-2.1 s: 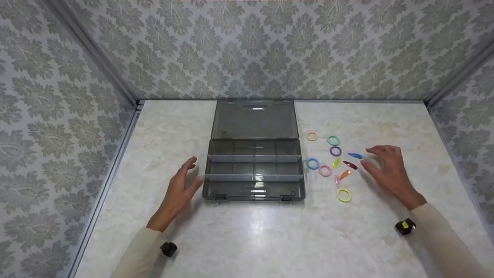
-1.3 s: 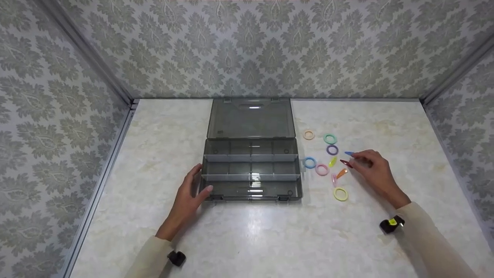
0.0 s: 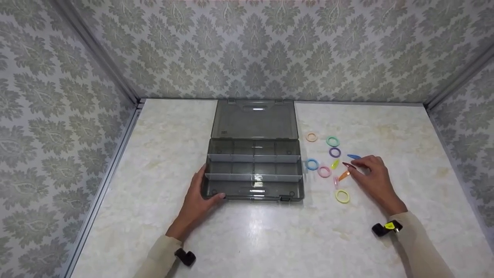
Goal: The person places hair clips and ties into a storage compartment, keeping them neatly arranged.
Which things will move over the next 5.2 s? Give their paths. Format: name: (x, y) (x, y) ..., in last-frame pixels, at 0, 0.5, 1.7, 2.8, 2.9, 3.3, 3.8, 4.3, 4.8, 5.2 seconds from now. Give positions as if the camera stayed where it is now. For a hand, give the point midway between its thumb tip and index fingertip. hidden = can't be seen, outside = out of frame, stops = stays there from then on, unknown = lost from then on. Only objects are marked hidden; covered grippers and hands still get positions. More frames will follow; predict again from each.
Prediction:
dark red hair clip: (349, 165) (350, 165) (347, 159) (305, 145) (305, 145) (292, 142) (280, 140) (260, 145) (251, 147) (239, 149)
right hand: (344, 164) (346, 164) (344, 160) (303, 146) (300, 146) (289, 143) (272, 141) (256, 145) (247, 146) (237, 148)

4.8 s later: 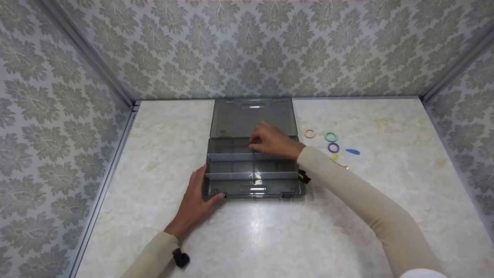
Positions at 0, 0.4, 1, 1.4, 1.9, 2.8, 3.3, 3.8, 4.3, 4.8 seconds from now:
dark red hair clip: (249, 146) (238, 149) (231, 150) (227, 150) (229, 151) stops
right hand: (245, 145) (235, 148) (228, 148) (223, 149) (228, 146) (269, 129) (291, 132) (320, 131) (340, 138) (349, 143)

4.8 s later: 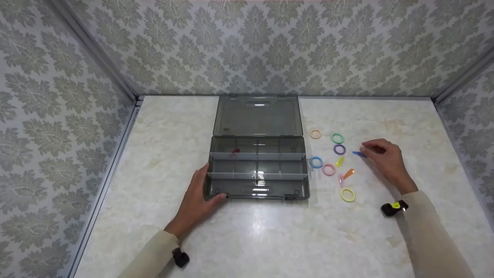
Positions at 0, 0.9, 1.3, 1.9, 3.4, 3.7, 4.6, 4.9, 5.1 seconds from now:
blue hair clip: (359, 154) (359, 154) (360, 153) (360, 151) (341, 143) (335, 144) (304, 150) (297, 149) (293, 148)
right hand: (356, 145) (355, 152) (355, 151) (354, 150) (338, 143) (330, 144) (300, 149) (293, 148) (288, 147)

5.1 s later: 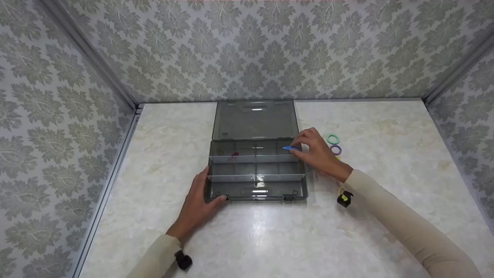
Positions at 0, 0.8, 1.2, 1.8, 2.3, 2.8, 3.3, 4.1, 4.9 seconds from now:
blue hair clip: (289, 148) (272, 144) (264, 146) (253, 150) (245, 152) (242, 155) stops
right hand: (286, 148) (270, 144) (262, 146) (250, 149) (244, 151) (239, 153) (238, 153) (261, 142) (297, 133)

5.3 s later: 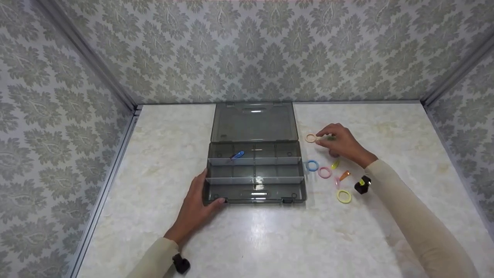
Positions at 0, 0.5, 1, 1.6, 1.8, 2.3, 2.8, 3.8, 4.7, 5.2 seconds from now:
purple hair tie: (334, 153) (334, 153) (334, 153) (334, 152) (334, 152) (332, 152) (329, 147) (297, 146) (273, 152) (254, 155)
right hand: (311, 138) (320, 148) (327, 154) (330, 153) (330, 151) (328, 152) (325, 147) (292, 147) (269, 153) (251, 155)

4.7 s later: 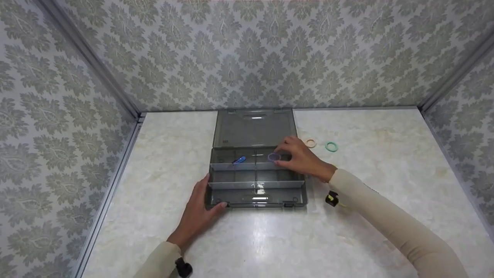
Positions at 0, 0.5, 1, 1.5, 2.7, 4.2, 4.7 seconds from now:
purple hair tie: (274, 157) (255, 160) (236, 168) (227, 172) (226, 177) stops
right hand: (270, 158) (252, 160) (235, 168) (225, 171) (244, 154) (311, 141) (326, 145)

